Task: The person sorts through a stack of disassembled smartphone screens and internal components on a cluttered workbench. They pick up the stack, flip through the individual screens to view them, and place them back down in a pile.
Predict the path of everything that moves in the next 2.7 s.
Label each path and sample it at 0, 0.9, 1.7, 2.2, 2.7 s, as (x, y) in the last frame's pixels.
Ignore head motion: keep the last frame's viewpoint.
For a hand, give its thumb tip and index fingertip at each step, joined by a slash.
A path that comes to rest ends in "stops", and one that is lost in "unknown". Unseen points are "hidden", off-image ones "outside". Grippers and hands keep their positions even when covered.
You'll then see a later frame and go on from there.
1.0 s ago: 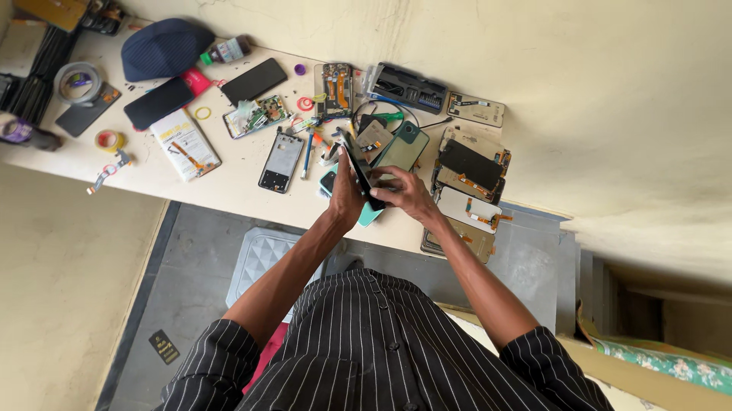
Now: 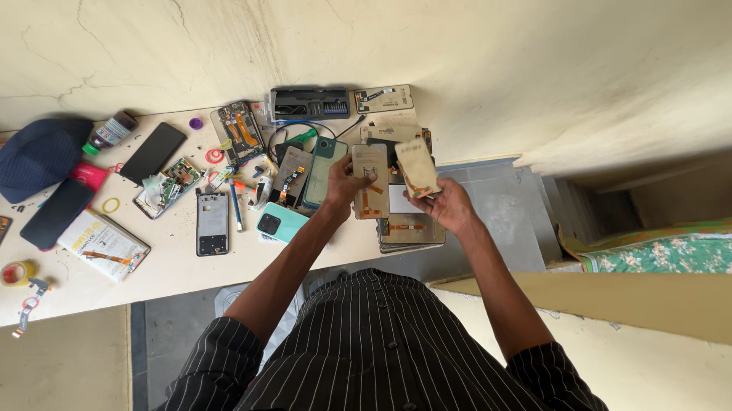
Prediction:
phone screen with silver back and orange flex cable: (371, 180) (383, 172) (376, 179) (343, 186) (303, 193)
phone screen with beige metal back: (417, 167) (405, 149) stops
left hand: (376, 175)/(367, 160) (381, 161)/(376, 146) (375, 178)/(364, 156) (322, 176)/(317, 182) (270, 204)/(287, 207)
right hand: (434, 178)/(419, 181) (405, 180)/(400, 175) (400, 173)/(398, 184) (360, 195)/(355, 181) (323, 199)/(316, 183)

